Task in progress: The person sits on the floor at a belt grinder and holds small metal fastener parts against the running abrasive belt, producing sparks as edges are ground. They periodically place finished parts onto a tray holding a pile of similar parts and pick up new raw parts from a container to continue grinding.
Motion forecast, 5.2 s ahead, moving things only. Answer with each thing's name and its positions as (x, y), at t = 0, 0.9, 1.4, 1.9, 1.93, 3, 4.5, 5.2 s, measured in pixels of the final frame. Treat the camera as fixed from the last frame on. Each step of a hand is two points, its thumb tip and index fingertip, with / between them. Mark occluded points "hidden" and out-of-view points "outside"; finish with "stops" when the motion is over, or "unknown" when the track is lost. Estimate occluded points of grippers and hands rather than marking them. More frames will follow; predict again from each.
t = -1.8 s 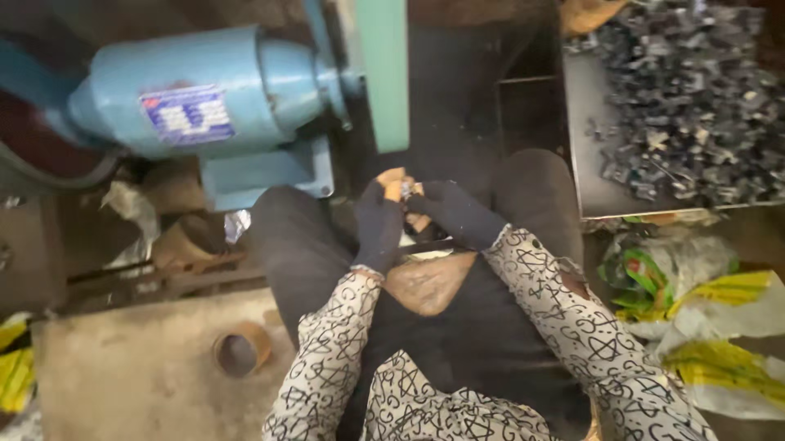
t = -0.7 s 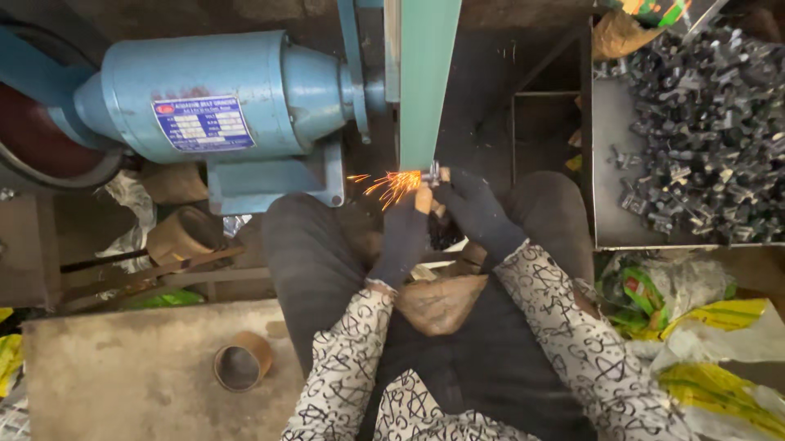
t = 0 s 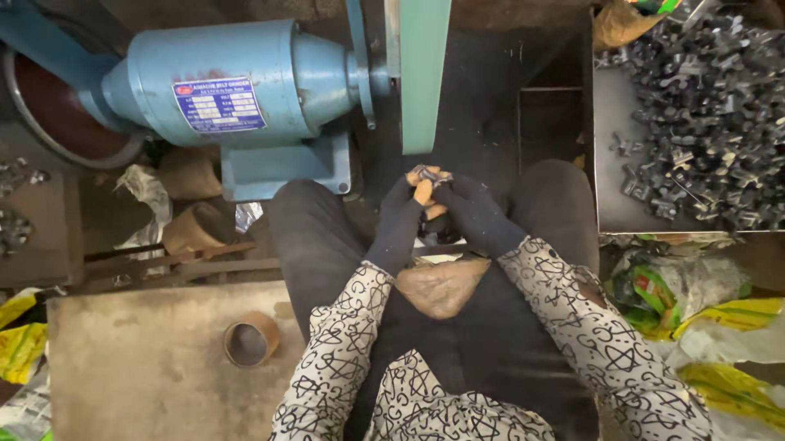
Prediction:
small metal fastener part: (429, 175) (441, 165) (427, 183) (433, 153) (433, 152) hidden hidden hidden
small metal fastener part: hidden hidden hidden hidden hidden (429, 202) (432, 158) (429, 173)
left hand: (425, 186)/(434, 176) (433, 176)/(434, 164) (411, 187)/(411, 167) (418, 171)/(418, 165) (416, 169)/(415, 162) (427, 194)/(422, 187) (424, 175)/(426, 175) (418, 176)/(429, 170)
right hand: (439, 190)/(431, 186) (451, 172)/(452, 164) (436, 178)/(430, 185) (442, 157)/(437, 160) (441, 156)/(435, 160) (430, 213)/(435, 207) (438, 170)/(430, 166) (438, 181)/(432, 178)

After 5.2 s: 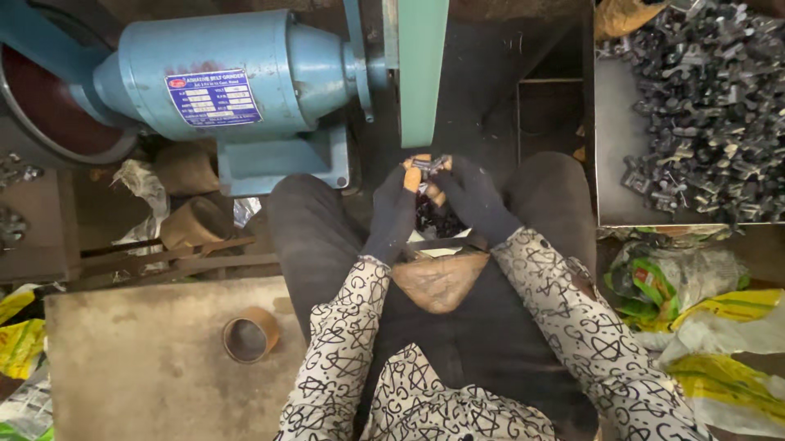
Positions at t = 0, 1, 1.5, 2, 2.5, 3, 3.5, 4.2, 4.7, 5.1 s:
small metal fastener part: (428, 165) (433, 184) (425, 166) (433, 154) hidden hidden hidden hidden hidden hidden
small metal fastener part: hidden hidden hidden hidden hidden hidden hidden (426, 179) (420, 153) (417, 154)
left hand: (417, 169)/(429, 163) (418, 180)/(420, 166) (414, 175)/(417, 166) (421, 164)/(423, 164) (448, 210)/(440, 209) (457, 216)/(446, 206) (441, 176)/(463, 191) (419, 175)/(429, 163) (411, 161)/(418, 154) (406, 163)/(406, 163)
right hand: (437, 174)/(431, 171) (440, 199)/(433, 182) (436, 167)/(430, 177) (443, 159)/(435, 161) (567, 159)/(574, 138) (612, 159)/(638, 138) (486, 200)/(477, 168) (427, 195)/(425, 203) (421, 168)/(416, 166) (419, 165)/(419, 175)

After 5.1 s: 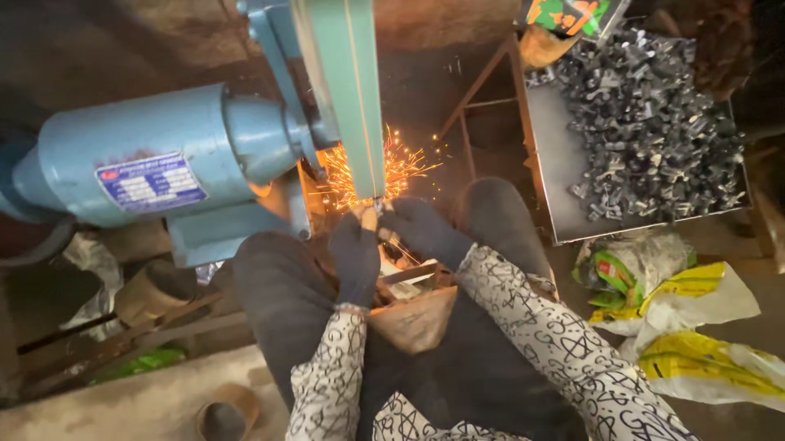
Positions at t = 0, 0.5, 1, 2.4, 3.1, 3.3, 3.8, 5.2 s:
small metal fastener part: (378, 205) (384, 212) (380, 204) (386, 208) (405, 208) (397, 222) (378, 202) hidden
left hand: (368, 215)/(369, 214) (377, 224)/(380, 210) (372, 217)/(373, 207) (372, 214)/(383, 211) (391, 215)/(396, 205) (383, 224)/(387, 215) (370, 211)/(370, 211) (385, 217)/(400, 209)
right hand: (381, 217)/(383, 224) (389, 227)/(382, 226) (388, 217)/(389, 217) (396, 211)/(391, 214) (415, 217)/(405, 205) (410, 235)/(400, 217) (386, 207)/(381, 210) (421, 221)/(417, 209)

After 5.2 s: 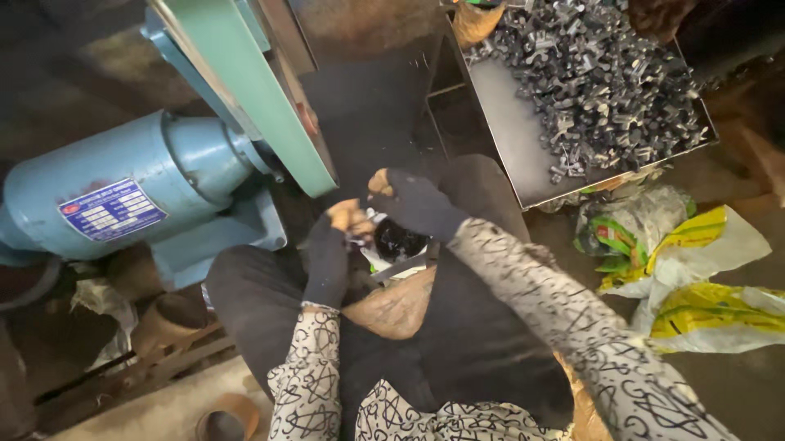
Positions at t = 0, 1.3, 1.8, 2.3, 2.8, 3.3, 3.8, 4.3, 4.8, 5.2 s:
small metal fastener part: (372, 196) (338, 201) (347, 192) (343, 210) (348, 191) (354, 211) (333, 195) (346, 190) hidden hidden
left hand: (338, 208)/(355, 200) (329, 213)/(332, 205) (347, 209)/(348, 207) (336, 216)/(346, 206) (336, 207)/(335, 197) (341, 213)/(344, 203) (326, 208)/(327, 202) (338, 201)/(335, 198) (389, 241)/(380, 231) (391, 241)/(382, 232)
right hand: (371, 206)/(368, 196) (343, 213)/(336, 207) (351, 198)/(346, 198) (349, 219)/(340, 222) (357, 192)/(360, 194) (365, 219)/(353, 196) (341, 202)/(337, 202) (355, 193)/(354, 197) (476, 54)/(477, 38) (487, 68)/(491, 67)

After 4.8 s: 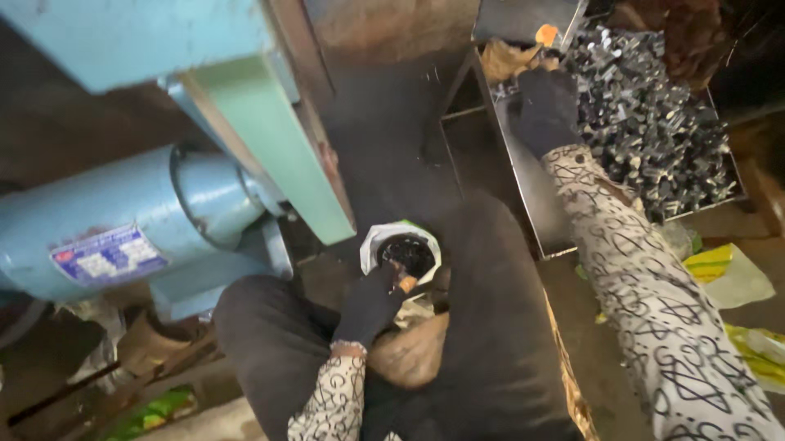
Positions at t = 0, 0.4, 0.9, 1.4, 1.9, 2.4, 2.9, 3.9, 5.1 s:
small metal fastener part: hidden hidden (364, 276) (352, 243) (354, 242) (364, 232) (361, 254) (374, 256) hidden
left hand: (406, 284)/(396, 271) (408, 285)/(397, 272) (352, 262)/(359, 246) (351, 256)/(357, 246) (350, 253)/(358, 242) (364, 246)/(374, 252) (358, 263)/(364, 249) (362, 258)/(367, 244) (394, 286)/(391, 276)
right hand: (511, 99)/(515, 83) (522, 114)/(526, 112) (372, 305)/(374, 297) (366, 258)/(354, 260) (364, 255)/(362, 249) (367, 239)/(365, 247) (373, 261)/(364, 264) (386, 265)/(377, 248) (479, 216)/(478, 205)

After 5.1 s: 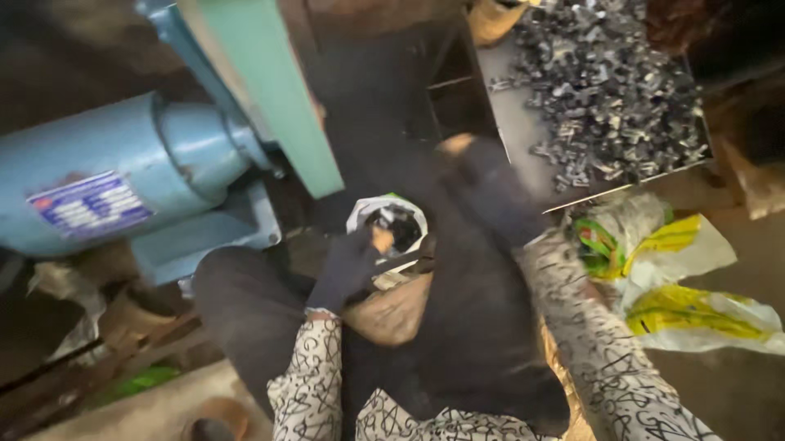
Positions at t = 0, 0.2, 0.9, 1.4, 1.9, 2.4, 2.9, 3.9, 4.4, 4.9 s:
small metal fastener part: hidden hidden (353, 226) (346, 200) (351, 193) (354, 199) (344, 195) (354, 219) (352, 193) hidden
left hand: (381, 245)/(378, 237) (403, 253)/(391, 249) (337, 219)/(346, 206) (338, 215)/(345, 207) (344, 207)/(339, 198) (348, 212)/(347, 196) (334, 207)/(342, 201) (343, 223)/(337, 207) (339, 210)/(339, 198) (378, 240)/(374, 230)
right hand: (464, 174)/(463, 162) (536, 146)/(535, 140) (350, 253)/(351, 259) (351, 211)/(353, 217) (357, 207)/(344, 202) (363, 213)/(354, 208) (359, 193)/(361, 194) (363, 225)/(357, 223) (367, 196)/(360, 194) (451, 130)/(448, 113)

